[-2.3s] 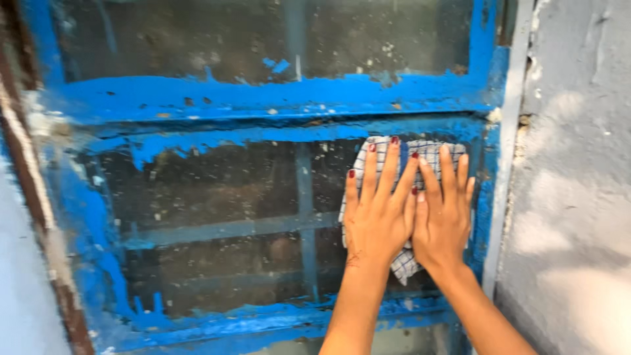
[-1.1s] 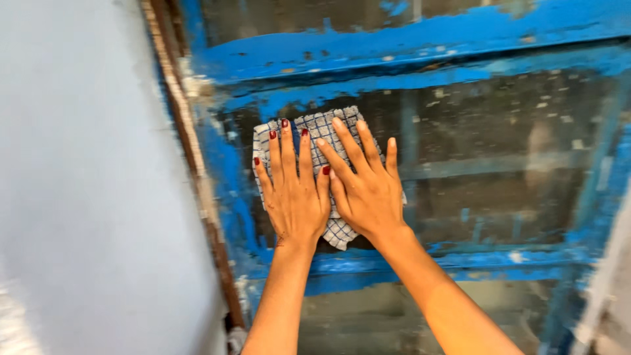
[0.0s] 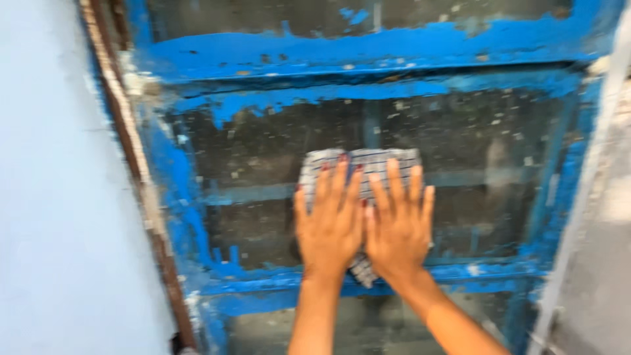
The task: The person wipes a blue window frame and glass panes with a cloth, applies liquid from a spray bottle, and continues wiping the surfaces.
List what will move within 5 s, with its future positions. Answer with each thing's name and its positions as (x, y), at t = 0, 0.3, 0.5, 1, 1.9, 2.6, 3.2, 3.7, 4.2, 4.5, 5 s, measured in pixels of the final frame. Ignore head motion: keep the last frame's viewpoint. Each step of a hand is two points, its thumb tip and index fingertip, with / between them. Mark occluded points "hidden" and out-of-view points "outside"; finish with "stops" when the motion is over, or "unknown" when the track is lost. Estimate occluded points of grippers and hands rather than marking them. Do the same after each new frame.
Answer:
blue and white checkered cloth: (362, 202) (232, 226) (237, 226) (368, 228) (467, 163) (221, 143) (311, 274) (383, 353) outside outside outside
left hand: (361, 203)/(355, 170) (227, 227)/(209, 195) (231, 227)/(213, 197) (368, 230)/(359, 195) (467, 153)/(478, 112) (216, 140)/(202, 101) (316, 281)/(311, 247) outside/(377, 330) outside outside outside
right hand: (369, 209)/(374, 175) (233, 232)/(226, 196) (238, 233)/(229, 199) (379, 235)/(380, 204) (473, 165)/(488, 125) (226, 148)/(217, 106) (329, 285)/(326, 259) (383, 350)/(408, 310) outside/(404, 343) outside outside

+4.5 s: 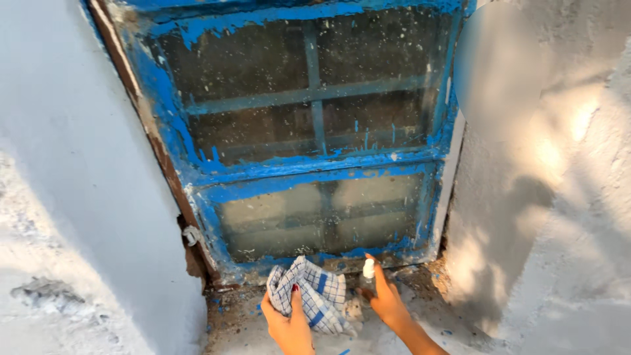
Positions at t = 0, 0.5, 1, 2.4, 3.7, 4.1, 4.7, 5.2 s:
blue and white checkered cloth: (311, 294) (304, 295) (286, 302) (344, 242) (332, 252) (318, 252) (298, 253) (309, 249)
clear spray bottle with white nozzle: (368, 286) (362, 275) (334, 269) (417, 259) (423, 307) (424, 307) (420, 304) (411, 302)
left hand: (295, 289)/(273, 288) (280, 290)/(264, 303) (271, 291)/(262, 305) (327, 232)/(311, 229) (320, 253)/(299, 247) (304, 256)/(283, 254) (284, 260)/(262, 265) (293, 260)/(272, 256)
right hand: (359, 290)/(370, 253) (357, 264)/(378, 237) (332, 264)/(347, 241) (410, 234)/(428, 209) (416, 248)/(437, 238) (419, 250)/(438, 245) (410, 253)/(421, 246) (399, 260)/(413, 247)

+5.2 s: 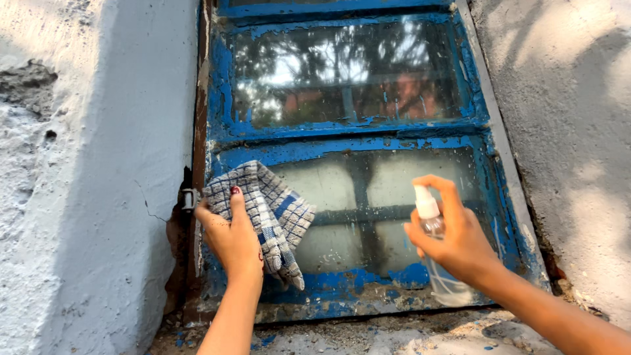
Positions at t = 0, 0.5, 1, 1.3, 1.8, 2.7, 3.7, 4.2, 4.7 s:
blue and white checkered cloth: (264, 215) (339, 248) (344, 246) (328, 235) (441, 156) (400, 180) (347, 235) (429, 177) (434, 175)
clear spray bottle with white nozzle: (441, 247) (351, 178) (328, 176) (308, 171) (299, 221) (289, 231) (286, 237) (293, 234) (273, 221)
left hand: (236, 193)/(211, 196) (328, 202)/(337, 201) (335, 203)/(339, 196) (314, 186)/(323, 199) (308, 207)/(277, 182) (298, 208)/(271, 172) (300, 216)/(275, 175) (305, 212)/(280, 173) (285, 203)/(263, 165)
right hand: (408, 228)/(416, 185) (341, 182)/(351, 142) (357, 160)/(363, 156) (332, 252)/(343, 175) (453, 168)/(477, 139) (382, 204)/(382, 173) (361, 259)/(333, 242) (414, 198)/(417, 169) (430, 185)/(429, 162)

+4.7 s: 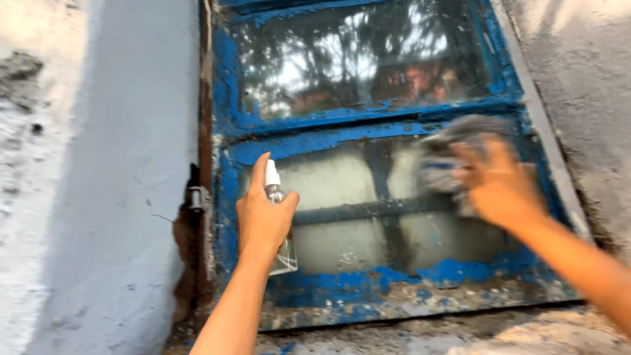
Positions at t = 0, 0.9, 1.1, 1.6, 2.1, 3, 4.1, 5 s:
blue and white checkered cloth: (463, 161) (265, 201) (251, 149) (385, 162) (358, 230) (352, 241) (372, 155) (417, 241)
clear spray bottle with white nozzle: (278, 219) (226, 212) (222, 211) (239, 213) (259, 221) (283, 230) (279, 227) (273, 227)
left hand: (291, 198)/(266, 155) (233, 190)/(210, 145) (231, 188)/(203, 145) (251, 189)/(224, 145) (274, 199)/(249, 153) (303, 209)/(283, 164) (295, 207)/(276, 162) (286, 200)/(257, 152)
right hand: (459, 172)/(457, 146) (261, 227)/(243, 212) (244, 181)/(232, 156) (400, 187)/(396, 171) (373, 256)/(351, 233) (376, 271)/(346, 260) (375, 177)/(359, 159) (428, 276)/(399, 254)

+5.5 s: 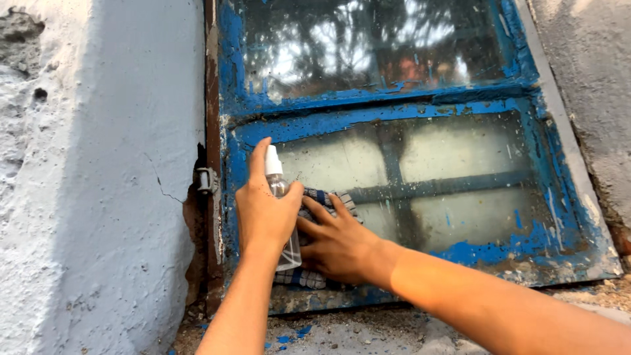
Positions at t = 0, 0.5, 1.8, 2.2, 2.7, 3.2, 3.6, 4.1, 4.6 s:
blue and white checkered cloth: (314, 235) (459, 157) (468, 164) (468, 166) (408, 136) (295, 141) (317, 228) (477, 141) (427, 156)
clear spray bottle with white nozzle: (281, 209) (300, 239) (276, 250) (272, 242) (259, 234) (251, 229) (258, 235) (270, 241) (279, 245)
left hand: (294, 184)/(264, 138) (322, 220)/(311, 175) (294, 217)/(287, 186) (300, 206)/(273, 169) (277, 201)/(262, 167) (272, 190)/(258, 159) (281, 196)/(271, 165) (296, 203)/(287, 171) (301, 204)/(291, 177)
right hand: (309, 268)/(304, 255) (454, 189)/(442, 159) (460, 197)/(449, 168) (460, 200)/(450, 170) (377, 152)/(389, 122) (293, 176)/(282, 149) (340, 250)/(315, 243) (447, 158)/(454, 130) (436, 183)/(418, 159)

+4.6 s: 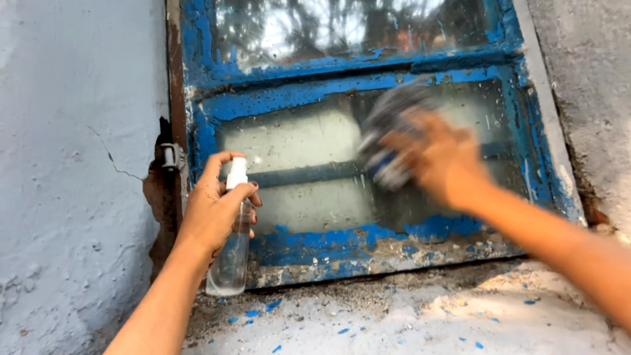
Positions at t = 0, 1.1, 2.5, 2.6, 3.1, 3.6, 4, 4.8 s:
blue and white checkered cloth: (396, 135) (489, 117) (304, 216) (347, 201) (408, 184) (410, 186) (409, 185) (408, 179)
clear spray bottle with white nozzle: (232, 231) (236, 232) (226, 238) (234, 240) (258, 279) (262, 279) (258, 270) (250, 250)
left hand: (254, 187)/(245, 158) (259, 188)/(250, 158) (252, 193)/(239, 175) (259, 194)/(250, 183) (306, 234)/(312, 227) (310, 236)/(312, 218) (299, 222)/(299, 214) (281, 196)/(281, 183)
right hand: (405, 163)/(386, 139) (455, 136)/(458, 100) (327, 243)/(297, 237) (362, 232)/(330, 220) (420, 220)/(382, 197) (420, 221)/(384, 198) (419, 221)/(384, 197) (416, 208)/(388, 179)

